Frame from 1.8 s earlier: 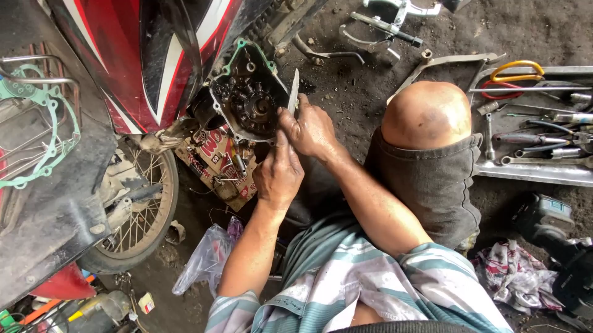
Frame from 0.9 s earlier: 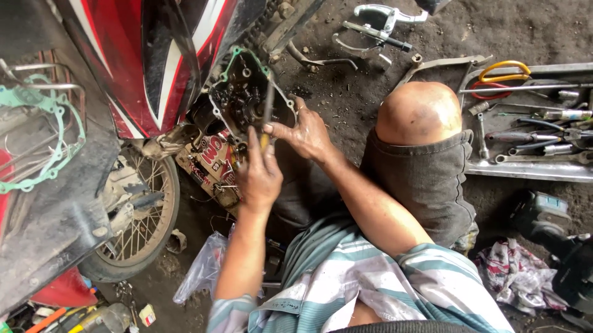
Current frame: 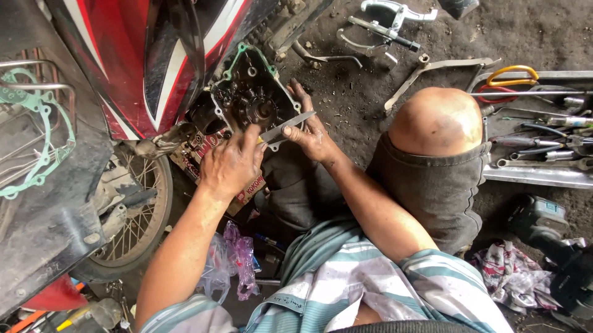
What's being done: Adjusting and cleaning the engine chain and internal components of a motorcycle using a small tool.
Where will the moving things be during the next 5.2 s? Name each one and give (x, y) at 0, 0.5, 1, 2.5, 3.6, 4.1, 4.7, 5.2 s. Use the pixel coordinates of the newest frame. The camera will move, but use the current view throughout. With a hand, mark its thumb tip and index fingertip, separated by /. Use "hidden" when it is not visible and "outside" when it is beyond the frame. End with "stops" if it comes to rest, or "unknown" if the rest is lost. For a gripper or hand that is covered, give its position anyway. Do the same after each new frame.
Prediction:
knife with yellow handle: (277, 130) (276, 130) (275, 124) (273, 129) (277, 126) (279, 118) (283, 119) (284, 118)
left hand: (262, 145)/(257, 135) (259, 148)/(260, 132) (262, 144)/(260, 128) (254, 148)/(259, 131) (262, 145)/(262, 129) (270, 138)/(262, 123) (268, 143)/(267, 127) (273, 138)/(270, 122)
right hand: (280, 130)/(292, 82) (282, 124)/(289, 90) (283, 121)/(285, 107) (283, 128)/(292, 91) (283, 125)/(294, 90) (287, 113)/(290, 94) stops

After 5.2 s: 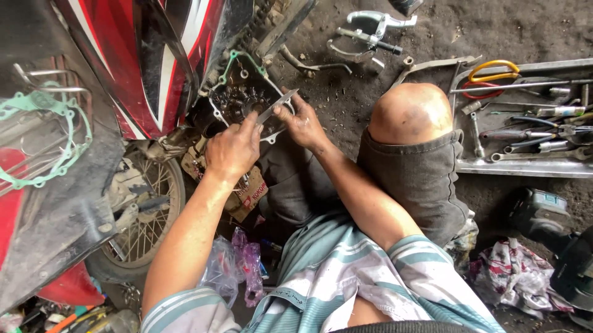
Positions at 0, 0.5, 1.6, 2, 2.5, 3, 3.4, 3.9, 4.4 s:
knife with yellow handle: (268, 113) (264, 119) (264, 111) (265, 125) (253, 107) (249, 106) (251, 103) stops
left hand: (258, 131)/(256, 117) (252, 138)/(251, 125) (252, 133)/(253, 118) (249, 132)/(253, 123) (247, 125)/(242, 110) (237, 126)/(238, 112) (243, 123)/(236, 111) (239, 122)/(225, 119) (240, 119)/(229, 122)
right hand: (272, 112)/(279, 93) (266, 121)/(274, 96) (269, 113)/(273, 102) (267, 131)/(280, 89) (270, 119)/(278, 87) (254, 97)/(276, 78) (260, 92)/(272, 91) (252, 91)/(271, 78) (254, 91)/(270, 75)

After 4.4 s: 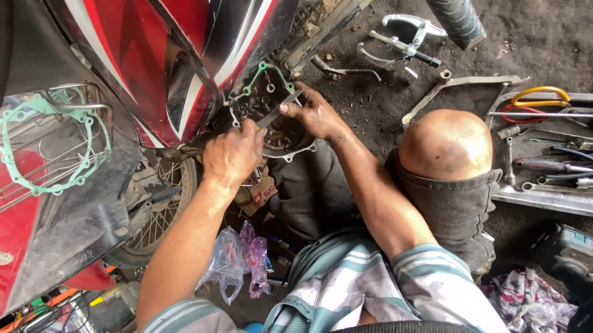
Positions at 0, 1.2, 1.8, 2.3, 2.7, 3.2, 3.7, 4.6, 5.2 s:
knife with yellow handle: (271, 116) (268, 115) (256, 105) (262, 178) (229, 206) (244, 197) (255, 196) (235, 204) (246, 199)
left hand: (262, 135)/(250, 136) (260, 135)/(246, 135) (253, 124)/(245, 131) (266, 191)/(258, 179) (241, 216)/(250, 216) (256, 210)/(265, 214) (266, 213)/(266, 210) (247, 217)/(231, 200) (261, 217)/(243, 201)
right hand: (279, 106)/(295, 85) (275, 105)/(291, 86) (277, 109)/(288, 93) (280, 92)/(292, 79) (278, 87)/(293, 85) (315, 80)/(323, 78) (276, 83)/(289, 71) (291, 95)/(285, 53) (289, 64)/(293, 55)

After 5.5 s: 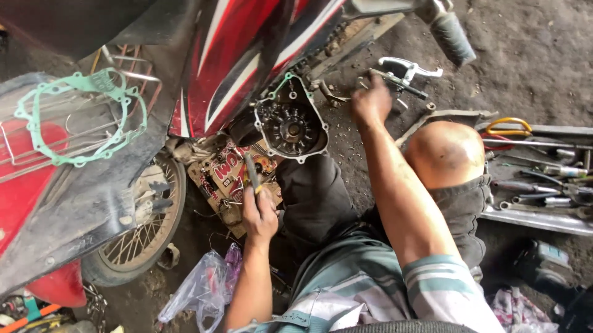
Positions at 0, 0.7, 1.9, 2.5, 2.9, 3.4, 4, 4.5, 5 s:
knife with yellow handle: (253, 177) (284, 88) (284, 85) (290, 95) (297, 92) stops
left hand: (264, 192)/(268, 187) (280, 116)/(271, 107) (282, 104)/(277, 109) (285, 116)/(277, 106) (290, 118)/(278, 115) (292, 118)/(282, 123) (293, 116)/(292, 119) (299, 119)/(296, 120) (296, 125)/(288, 120)
right hand: (359, 93)/(365, 74) (279, 88)/(301, 111) (286, 114)/(298, 107) (286, 116)/(297, 110) (291, 93)/(299, 106) (287, 93)/(299, 108) (285, 95)/(300, 110) (292, 90)/(298, 104) (286, 91)/(292, 102)

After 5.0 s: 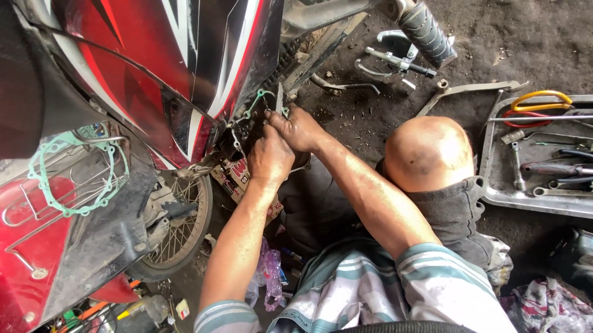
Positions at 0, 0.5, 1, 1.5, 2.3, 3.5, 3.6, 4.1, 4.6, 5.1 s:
left hand: (282, 140)/(274, 135) (283, 139)/(282, 138) (280, 136)/(275, 128) (285, 139)/(282, 136) (284, 138)/(283, 136) (285, 140)/(286, 142) (285, 140)/(287, 142) (283, 140)/(282, 137) (285, 140)/(288, 140) (282, 141)/(280, 140)
right hand: (262, 112)/(278, 114) (266, 112)/(280, 119) (266, 111)/(282, 119) (265, 110)/(277, 117) (265, 110)/(280, 115) (274, 118)/(279, 125) (274, 119)/(278, 129) (267, 114)/(280, 116) stops

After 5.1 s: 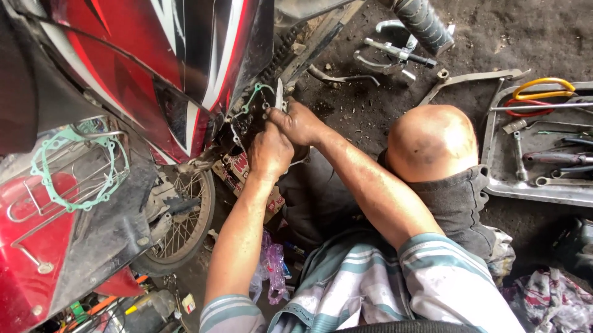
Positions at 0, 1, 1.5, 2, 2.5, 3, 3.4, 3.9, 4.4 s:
knife with yellow handle: (279, 102) (277, 103) (265, 118) (270, 124) (271, 117) (267, 121) stops
left hand: (282, 137)/(279, 137) (281, 135)/(281, 133) (261, 132)/(254, 133) (263, 133)/(252, 142) (270, 128)/(252, 130) (263, 132)/(251, 139) (266, 128)/(251, 137) (267, 130)/(256, 138) (262, 127)/(251, 138)
right hand: (262, 110)/(275, 111) (262, 113)/(275, 113) (269, 131)/(285, 113) (275, 118)/(283, 103) (274, 109)/(281, 105) (272, 114)/(281, 104) (268, 109)/(281, 111) (264, 111)/(278, 110) (262, 115)/(273, 112)

